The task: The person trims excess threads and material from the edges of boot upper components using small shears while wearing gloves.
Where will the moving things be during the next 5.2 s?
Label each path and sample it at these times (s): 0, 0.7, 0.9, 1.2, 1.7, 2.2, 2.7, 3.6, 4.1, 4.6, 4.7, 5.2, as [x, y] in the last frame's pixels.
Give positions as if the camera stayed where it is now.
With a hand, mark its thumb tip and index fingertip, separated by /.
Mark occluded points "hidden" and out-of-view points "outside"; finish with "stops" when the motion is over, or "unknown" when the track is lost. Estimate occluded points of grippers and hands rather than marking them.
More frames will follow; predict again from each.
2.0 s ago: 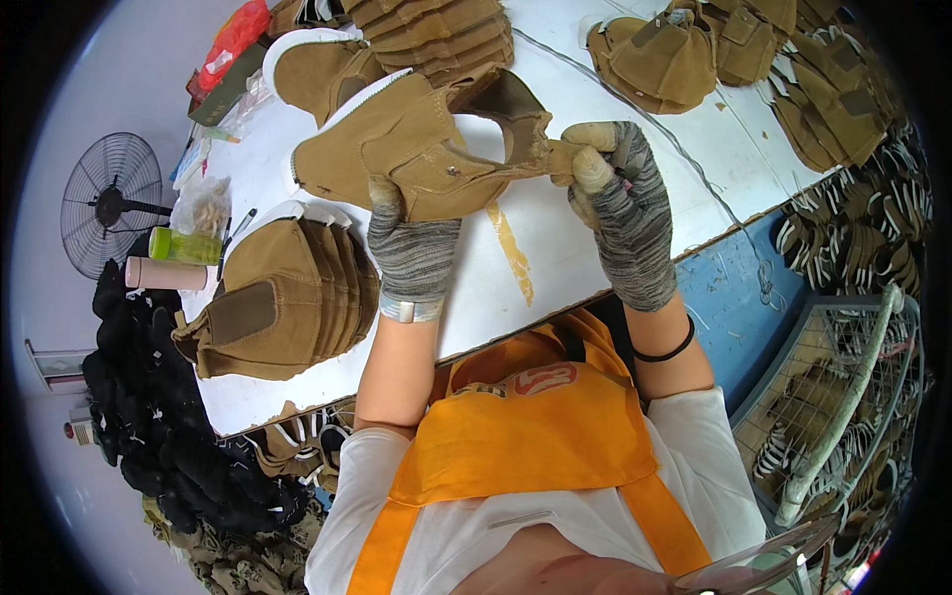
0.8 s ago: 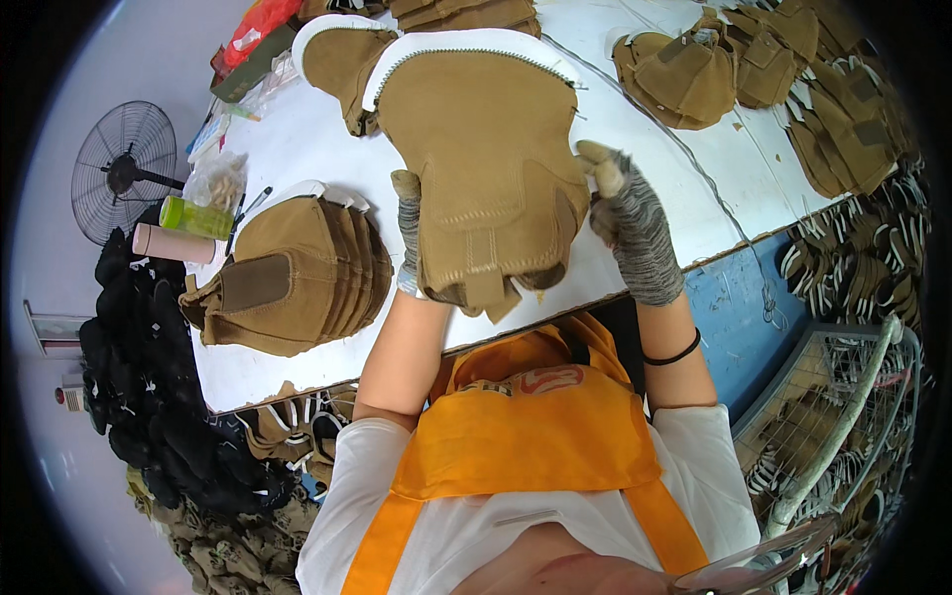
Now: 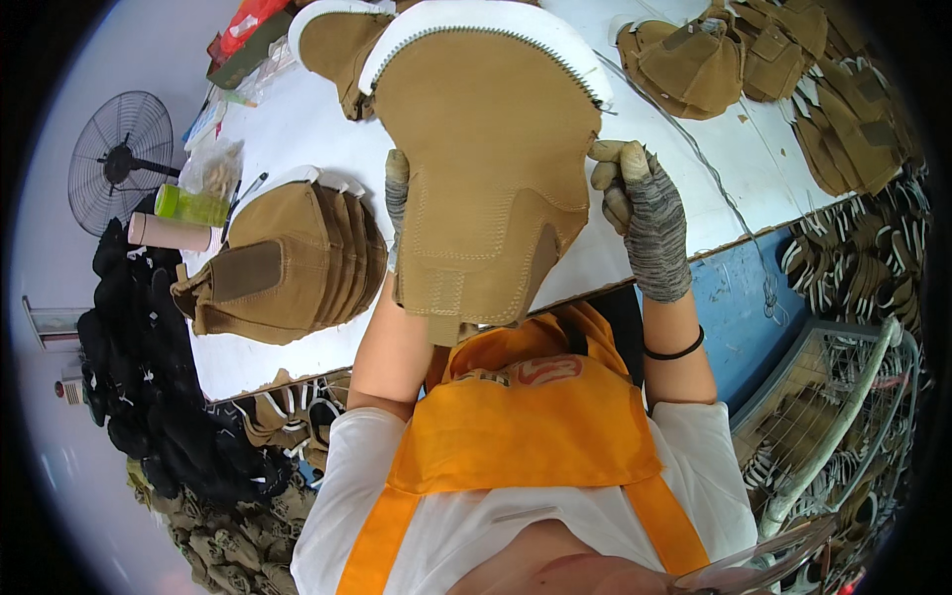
brown boot upper with white toe edge: [483, 171] [491, 169] [471, 163] [461, 160] [516, 143] [429, 244] [227, 267] [238, 275] stops
brown boot upper with white toe edge: [335, 52] [335, 52] [335, 52] [335, 52] [335, 52] [335, 52] [335, 52] [335, 52] [323, 58] [329, 118] [321, 107] [325, 139]
left hand: [378, 154]/[474, 110] [405, 147]/[479, 115] [383, 142]/[459, 106] [392, 153]/[442, 121] [421, 146]/[476, 108] [316, 332]/[340, 244] [213, 289]/[198, 267] [234, 273]/[205, 256] [218, 219]/[211, 234] [210, 234]/[206, 242] [210, 243]/[205, 248] [372, 293]/[345, 248]
right hand: [632, 146]/[591, 155] [581, 170]/[565, 183] [580, 187]/[552, 182] [564, 192]/[541, 159] [614, 167]/[585, 170] [538, 189]/[503, 180] [246, 223]/[283, 232] [385, 209]/[402, 220] [383, 94]/[376, 72] [360, 65]/[368, 53] [357, 63]/[362, 53] [395, 116]/[395, 102]

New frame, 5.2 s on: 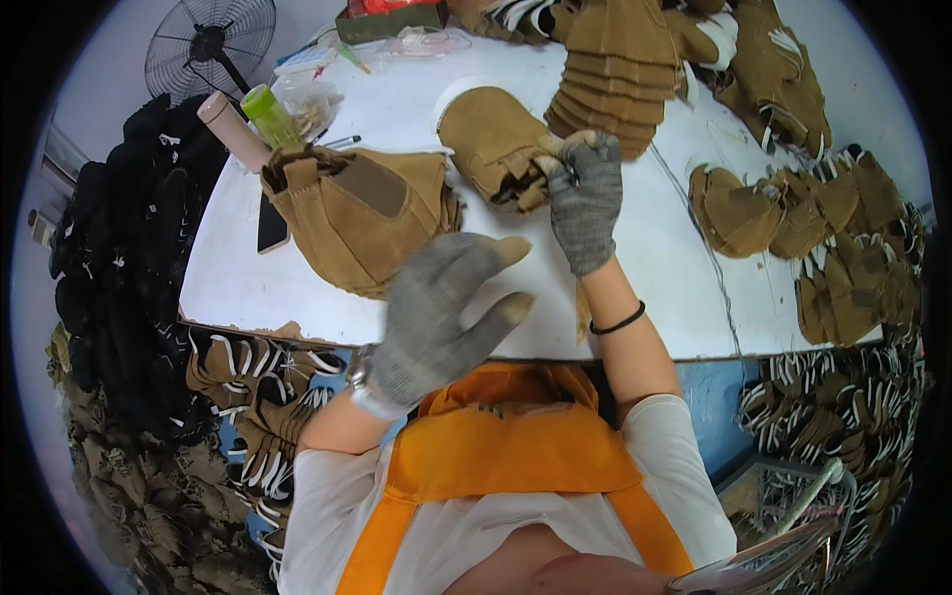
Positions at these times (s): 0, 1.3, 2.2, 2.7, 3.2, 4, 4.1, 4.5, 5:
brown boot upper with white toe edge: [495, 144] [524, 185] [509, 168] [604, 205] [613, 232] [638, 276] [640, 277] [650, 287] [653, 288]
small pink-handled shears: hidden [608, 213] hidden hidden hidden [637, 333] [636, 333] [640, 341] [626, 336]
left hand: [512, 285]/[508, 240] [484, 259]/[489, 278] [483, 279]/[482, 260] [557, 290]/[558, 274] [572, 284]/[572, 306] [598, 317]/[593, 324] [601, 318]/[598, 320] [605, 320]/[596, 318] [604, 322]/[606, 314]
right hand: [548, 160]/[553, 150] [598, 182]/[596, 199] [586, 236]/[593, 219] [614, 326]/[633, 282] [634, 327]/[644, 318] [635, 348]/[647, 331] [635, 349]/[647, 332] [636, 354]/[646, 333] [620, 358]/[640, 330]

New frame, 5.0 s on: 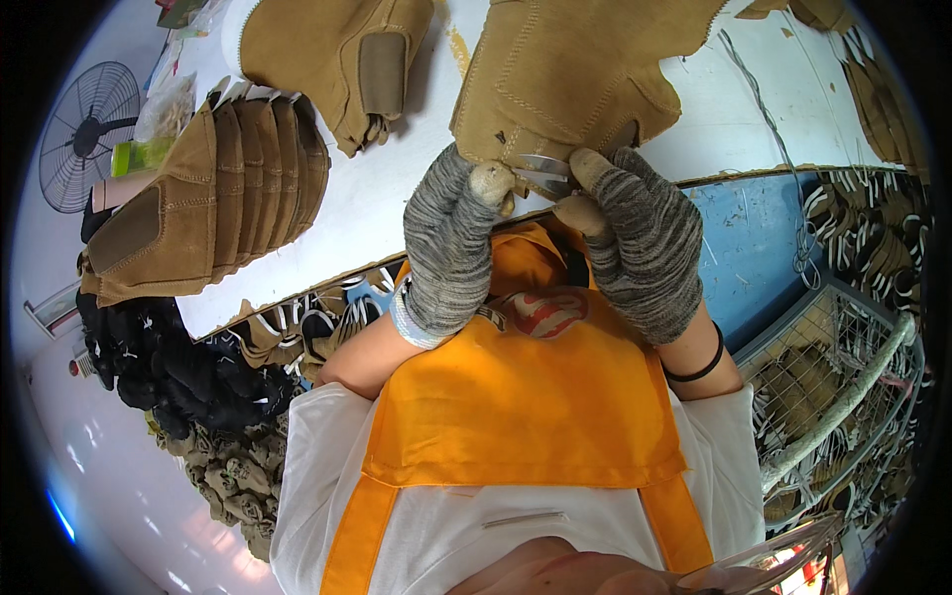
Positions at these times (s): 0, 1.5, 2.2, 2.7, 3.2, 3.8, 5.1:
brown boot upper with white toe edge: [573, 77] [547, 40] [674, 23] [615, 30] [625, 18] outside [578, 8]
small pink-handled shears: [553, 174] [720, 115] [699, 101] [686, 94] [683, 112] [678, 138] [711, 105]
left hand: [490, 170]/[516, 144] [441, 151]/[475, 153] [559, 32]/outside outside outside outside [432, 32]/[473, 7]
right hand: [561, 211]/[572, 161] [670, 97]/[679, 81] [688, 119]/[673, 71] [675, 93]/[623, 83] [625, 128]/[633, 82] [686, 99]/[681, 93] [689, 92]/[643, 71]

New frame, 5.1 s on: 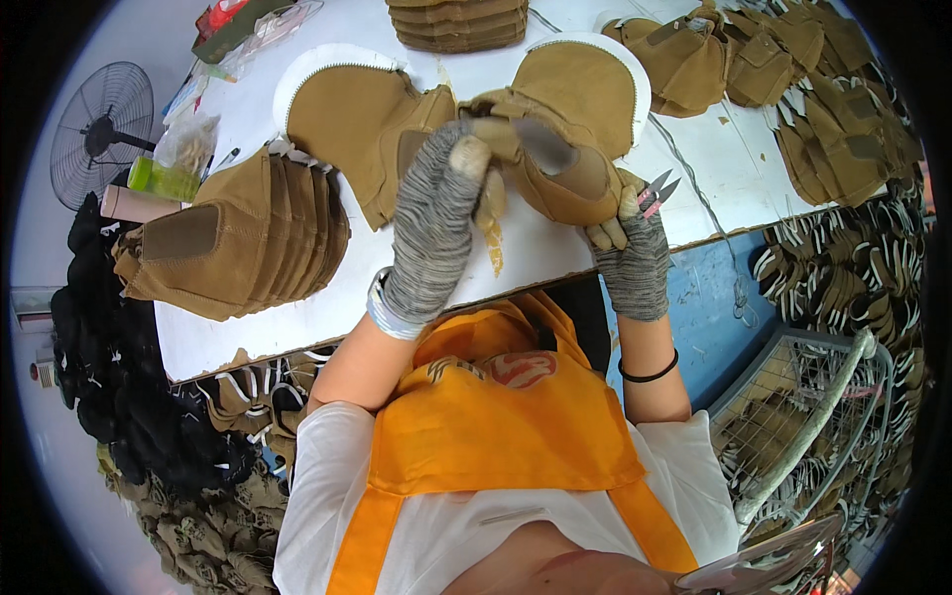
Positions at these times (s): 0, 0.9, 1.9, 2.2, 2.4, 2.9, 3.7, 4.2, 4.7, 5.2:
brown boot upper with white toe edge: [565, 134] [538, 134] [582, 137] [592, 155] [600, 166] [603, 154] [592, 142] [567, 114] [565, 114] [559, 96]
small pink-handled shears: [653, 196] [640, 186] [678, 220] [669, 272] [637, 285] [674, 278] [673, 252] [618, 235] [610, 239] [726, 263]
left hand: [484, 149]/[504, 132] [493, 193]/[475, 171] [471, 225]/[457, 161] [511, 243]/[515, 183] [516, 204]/[537, 178] [525, 240]/[524, 192] [519, 225]/[517, 182] [542, 244]/[521, 188] stops
right hand: [636, 189]/[605, 176] [615, 177]/[590, 165] [640, 200]/[659, 168] [632, 247]/[662, 207] [604, 276]/[624, 234] [625, 256]/[666, 221] [639, 227]/[676, 196] [600, 239]/[615, 223] [582, 244]/[599, 231] [700, 248]/[706, 212]

